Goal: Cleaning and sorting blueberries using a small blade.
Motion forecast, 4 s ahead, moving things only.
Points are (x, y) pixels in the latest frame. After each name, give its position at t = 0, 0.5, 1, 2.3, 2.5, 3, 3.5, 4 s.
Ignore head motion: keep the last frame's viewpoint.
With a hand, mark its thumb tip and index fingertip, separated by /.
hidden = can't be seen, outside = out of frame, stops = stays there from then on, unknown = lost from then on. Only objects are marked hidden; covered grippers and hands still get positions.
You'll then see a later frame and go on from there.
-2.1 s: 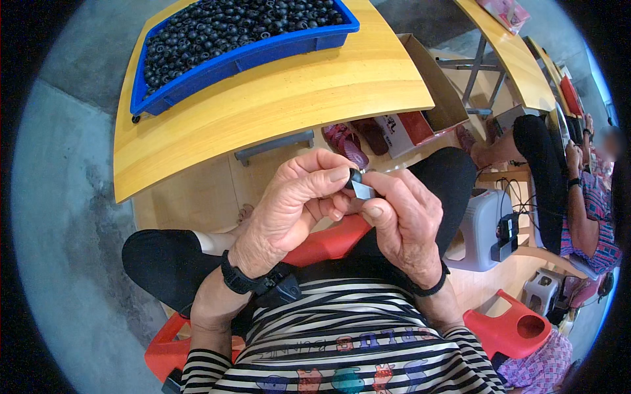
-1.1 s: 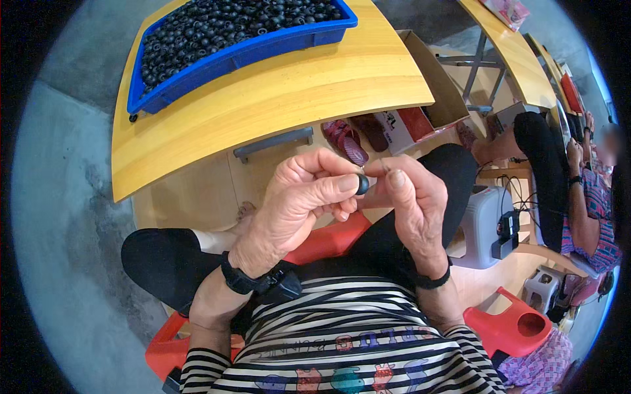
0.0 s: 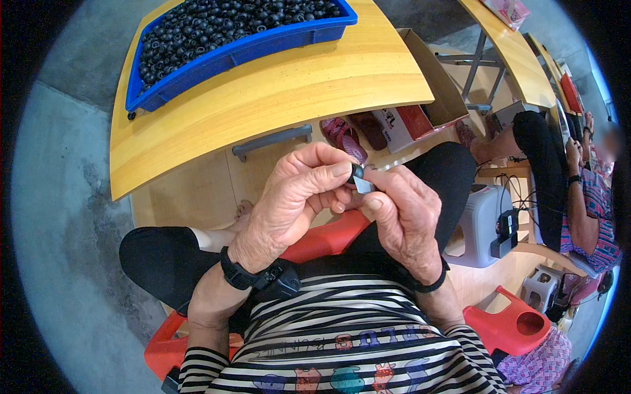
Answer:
small knife with pink handle: (367, 187) (364, 179) (394, 170) (401, 168) (401, 170) (401, 168) (402, 165) (375, 191)
small black berry-like bead: (356, 172) (353, 172) (368, 182) (365, 178) (365, 179) (365, 179) (363, 176) (361, 173)
left hand: (341, 164)/(345, 163) (340, 164)/(344, 164) (356, 177)/(356, 173) (352, 173)/(352, 168) (353, 174)/(352, 168) (352, 174)/(350, 170) (349, 169)/(351, 168) (347, 166)/(351, 164)
right hand: (358, 196)/(369, 180) (361, 186)/(369, 177) (380, 175)/(371, 169) (382, 171)/(366, 170) (372, 176)/(362, 169) (379, 175)/(365, 169) (386, 171)/(366, 167) (374, 200)/(373, 173)

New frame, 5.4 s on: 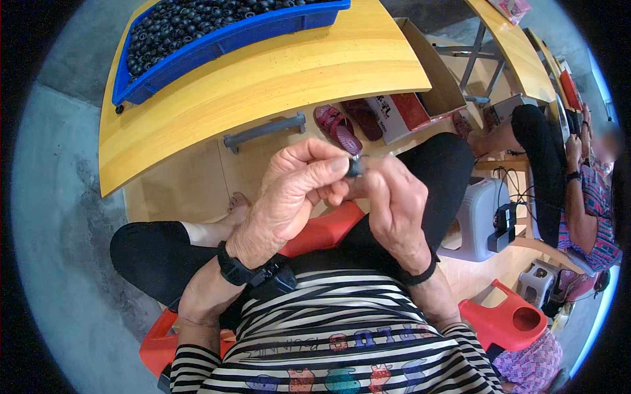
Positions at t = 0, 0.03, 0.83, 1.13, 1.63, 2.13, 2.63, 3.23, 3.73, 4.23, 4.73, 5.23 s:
small knife with pink handle: (364, 165) (359, 158) (393, 159) (394, 159) (395, 165) (406, 158) (467, 122) (446, 123) (385, 121) (389, 151) (404, 155) (398, 152)
small black berry-like bead: (353, 167) (358, 178) (362, 177) (359, 171) (361, 178) (375, 163) hidden hidden hidden hidden hidden hidden
small black berry-like bead: hidden hidden hidden hidden hidden hidden hidden hidden (243, 60) (343, 145) (354, 161) (352, 163)
left hand: (338, 161)/(341, 161) (343, 167)/(346, 167) (347, 170)/(347, 167) (345, 167)/(346, 163) (348, 174)/(347, 168) (343, 161)/(345, 156) (198, 31)/(196, 26) (204, 39)/(199, 39) (228, 54)/(235, 54) (329, 135)/(343, 132) (340, 158)/(349, 149) (335, 159)/(343, 152)
right hand: (365, 169)/(364, 164) (367, 164)/(364, 163) (372, 164)/(363, 166) (371, 169)/(365, 169) (371, 169)/(366, 177) (387, 162)/(379, 160) (474, 88)/(469, 87) (435, 119)/(426, 117) (347, 130)/(340, 107) (343, 160)/(349, 126) (353, 167)/(355, 147) (358, 163)/(354, 147)

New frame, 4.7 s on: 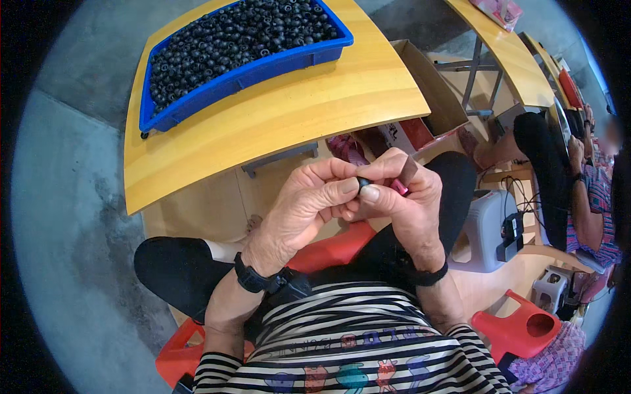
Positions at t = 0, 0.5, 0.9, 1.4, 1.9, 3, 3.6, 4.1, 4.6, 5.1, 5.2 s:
small knife with pink handle: (404, 178) (400, 176) (402, 188) (384, 191) (377, 195) (371, 200) (372, 198) (370, 198) (371, 201) (390, 208) (397, 205)
right hand: (361, 190)/(362, 173) (366, 187)/(362, 173) (413, 184)/(376, 180) (384, 194)/(370, 191) (376, 205)/(374, 192) (370, 209)/(373, 192) (370, 207)/(372, 192) (369, 207)/(370, 191) (370, 209)/(371, 191) (372, 220)/(378, 192) (374, 217)/(380, 190)

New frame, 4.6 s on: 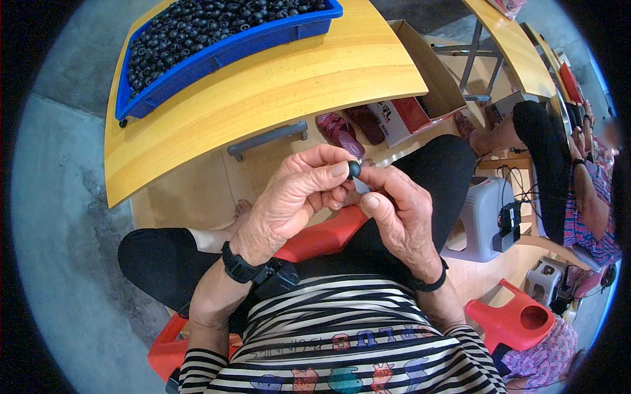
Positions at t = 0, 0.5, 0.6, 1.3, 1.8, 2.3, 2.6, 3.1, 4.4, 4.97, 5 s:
small knife with pink handle: (362, 187) (383, 195) (391, 193) (402, 173) (400, 187) (373, 202) (373, 201) (373, 199) (395, 184) (393, 168) (394, 167)
small black berry-like bead: (353, 169) (355, 174) (355, 175) (364, 187) stops
left hand: (338, 165)/(346, 158) (339, 170)/(351, 161) (340, 172)/(351, 163) (351, 185)/(358, 174) (346, 182)/(354, 169) stops
right hand: (360, 197)/(362, 176) (363, 210)/(370, 177) (365, 206)/(372, 175) (368, 184)/(368, 173) (406, 189)/(376, 179) (370, 213)/(371, 189) (369, 209)/(372, 188) (367, 207)/(374, 187) (367, 196)/(369, 175) (376, 181)/(365, 183) (376, 180)/(365, 182)

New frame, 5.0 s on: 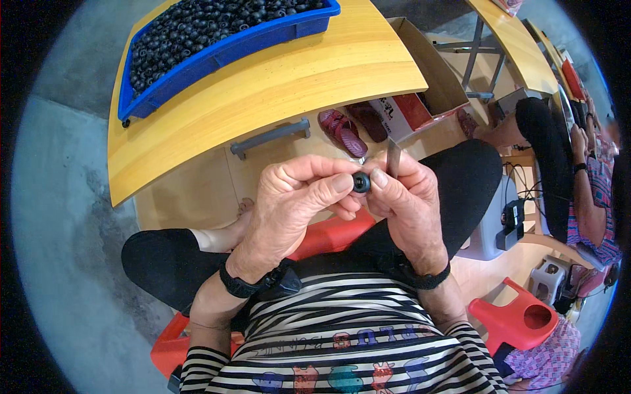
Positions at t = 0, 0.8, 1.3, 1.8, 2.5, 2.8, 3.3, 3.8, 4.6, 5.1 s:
small knife with pink handle: (392, 164) (399, 177) (370, 195) (368, 192) (400, 182) (388, 186) (383, 179) (445, 120) (430, 140) (406, 158)
small black berry-like bead: (361, 182) (351, 178) (352, 179) (354, 180) (361, 187) (360, 188) (357, 180) (422, 117) hidden hidden
left hand: (343, 179)/(353, 169) (333, 168)/(347, 165) (335, 169)/(348, 165) (338, 171)/(350, 169) (345, 177)/(351, 173) (346, 178)/(350, 162) (349, 175)/(350, 163) (319, 151)/(322, 142) (208, 54)/(202, 49) (203, 39)/(198, 40)
right hand: (375, 176)/(364, 179) (393, 184)/(371, 181) (363, 205)/(368, 185) (361, 202)/(369, 184) (391, 178)/(377, 176) (363, 193)/(363, 182) (357, 187)/(354, 179) (435, 115)/(423, 118) (421, 140)/(408, 139) (391, 164)/(377, 160)

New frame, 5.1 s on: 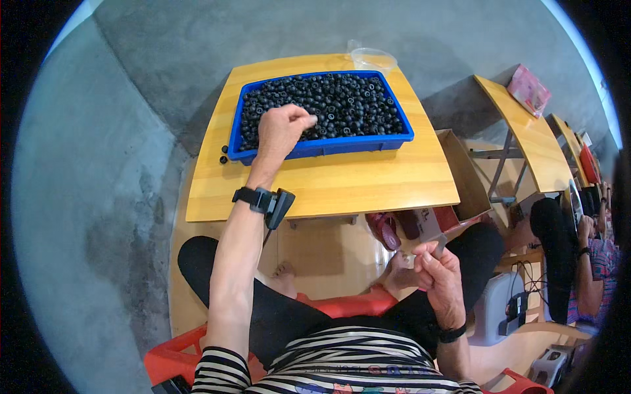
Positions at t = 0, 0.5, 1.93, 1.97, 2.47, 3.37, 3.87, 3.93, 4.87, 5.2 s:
small knife with pink handle: (438, 251) (446, 228) (439, 253) (441, 253) (414, 267) (411, 264) (408, 255) (415, 237) (438, 252) (437, 247)
small black berry-like bead: hidden (376, 214) (403, 254) (403, 253) (403, 251) (406, 254) (402, 250) (404, 258) (410, 263) (409, 262)
left hand: (313, 124)/(307, 122) (369, 208)/(381, 192) (396, 251)/(405, 245) (395, 250)/(405, 243) (398, 247)/(404, 241) (403, 252)/(406, 246) (401, 253)/(404, 248) (400, 255)/(404, 252) (405, 260)/(404, 244) (403, 258)/(406, 246)
right hand: (428, 254)/(419, 250) (403, 233)/(413, 207) (405, 258)/(408, 243) (408, 258)/(410, 240) (412, 276)/(417, 254) (408, 270)/(414, 258) (413, 255)/(418, 252) (421, 244)/(423, 243) (417, 256)/(413, 253) (422, 251)/(411, 255)

